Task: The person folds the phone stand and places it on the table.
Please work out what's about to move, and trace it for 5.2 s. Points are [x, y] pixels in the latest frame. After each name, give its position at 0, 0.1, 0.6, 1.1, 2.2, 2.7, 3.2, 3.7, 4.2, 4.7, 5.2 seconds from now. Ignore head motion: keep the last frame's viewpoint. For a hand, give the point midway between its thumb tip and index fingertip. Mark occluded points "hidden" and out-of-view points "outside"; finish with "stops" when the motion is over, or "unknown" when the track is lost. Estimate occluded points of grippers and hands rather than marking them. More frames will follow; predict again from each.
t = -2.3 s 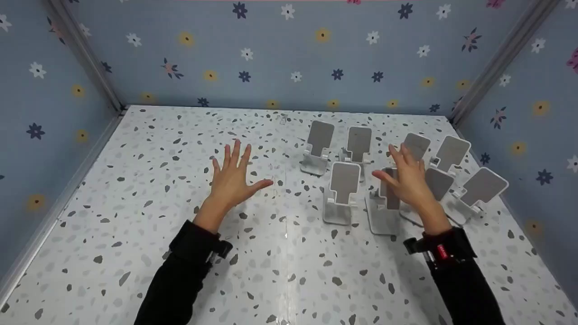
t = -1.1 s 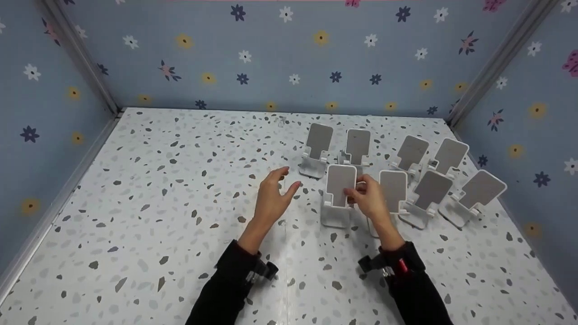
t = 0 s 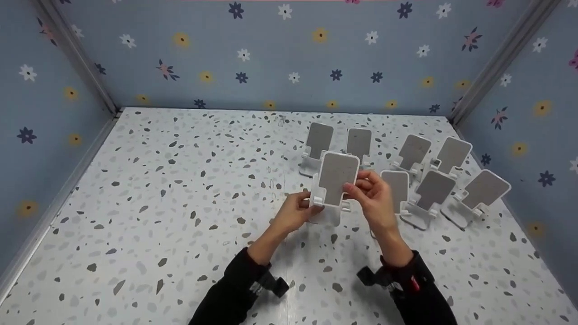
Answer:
white folding phone stand: [333, 188] [334, 187] [336, 188] [337, 191] [335, 193] [332, 195] [330, 198] [324, 199] [323, 198] [321, 196] [321, 192]
left hand: [315, 198] [316, 198] [317, 200] [322, 205] [320, 203] [320, 203] [318, 205] [312, 200] [306, 198] [305, 195] [305, 192]
right hand: [341, 179] [342, 180] [336, 188] [337, 180] [347, 165] [347, 167] [345, 175] [332, 192] [324, 203] [328, 198] [335, 176]

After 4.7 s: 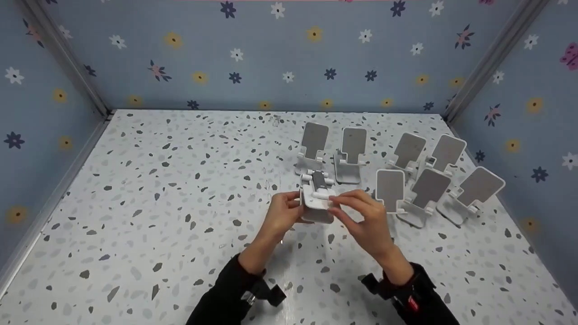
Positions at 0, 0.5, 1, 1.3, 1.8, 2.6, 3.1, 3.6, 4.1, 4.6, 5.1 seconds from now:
white folding phone stand: [317, 197] [317, 193] [317, 192] [323, 188] [323, 189] [320, 188] [285, 179] [267, 174] stops
left hand: [301, 196] [300, 193] [299, 191] [300, 184] [304, 186] [299, 189] [266, 180] [250, 174] stops
right hand: [324, 199] [331, 177] [325, 182] [329, 180] [329, 180] [325, 182] [316, 166] [315, 142] [314, 141] [314, 144] [311, 145]

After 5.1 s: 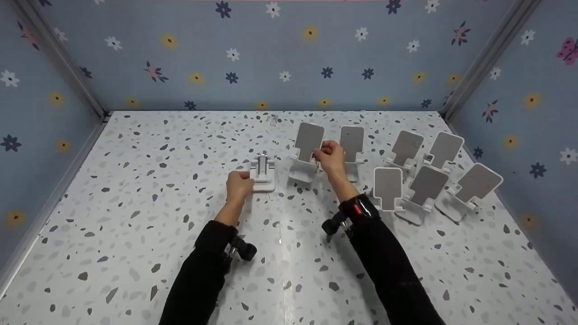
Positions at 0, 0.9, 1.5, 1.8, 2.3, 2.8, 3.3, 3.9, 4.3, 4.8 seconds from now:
white folding phone stand: [306, 152] [307, 159] [310, 166] [310, 167] [313, 170] [310, 170] [304, 171] [304, 174] [305, 178] [304, 180]
left hand: [244, 173] [288, 171] [293, 180] [295, 181] [301, 184] [301, 184] [300, 185] stops
right hand: [309, 144] [314, 151] [313, 160] [314, 161] [319, 154] [322, 151] [320, 139] [319, 146] [318, 158] [311, 172]

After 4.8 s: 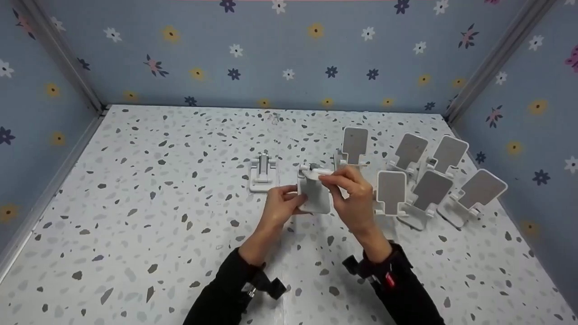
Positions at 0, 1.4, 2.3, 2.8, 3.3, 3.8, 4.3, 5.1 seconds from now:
white folding phone stand: [314, 189] [309, 178] [315, 179] [315, 179] [314, 180] [303, 173] [254, 163] [231, 171]
left hand: [298, 187] [290, 177] [294, 178] [296, 176] [294, 179] [281, 173] [235, 163] [212, 168]
right hand: [315, 175] [325, 163] [321, 168] [321, 169] [318, 171] [336, 164] [383, 158] [391, 177]

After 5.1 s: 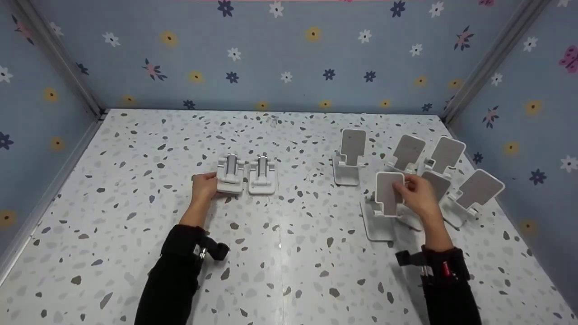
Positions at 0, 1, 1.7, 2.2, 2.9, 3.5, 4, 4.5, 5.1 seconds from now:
white folding phone stand: [385, 205] [371, 192] [340, 178] [331, 180] stops
left hand: [211, 171] [209, 167] [290, 178] [305, 192] stops
right hand: [390, 178] [381, 170] [353, 154] [343, 154] [331, 164] [331, 160] [331, 157] [332, 155] [333, 142]

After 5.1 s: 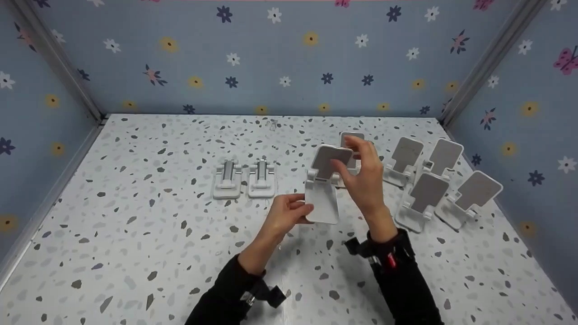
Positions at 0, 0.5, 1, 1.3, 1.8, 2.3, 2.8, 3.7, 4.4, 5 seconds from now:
white folding phone stand: [325, 182] [323, 183] [317, 189] [312, 191] [313, 191] [315, 191] [318, 189] [319, 187] [316, 188] [262, 179]
left hand: [304, 196] [304, 197] [298, 195] [297, 192] [295, 192] [297, 191] [296, 189] [300, 183] [296, 186] [241, 178]
right hand: [332, 145] [328, 145] [320, 161] [312, 175] [311, 192] [323, 177] [324, 174] [324, 176] [321, 179] [345, 152]

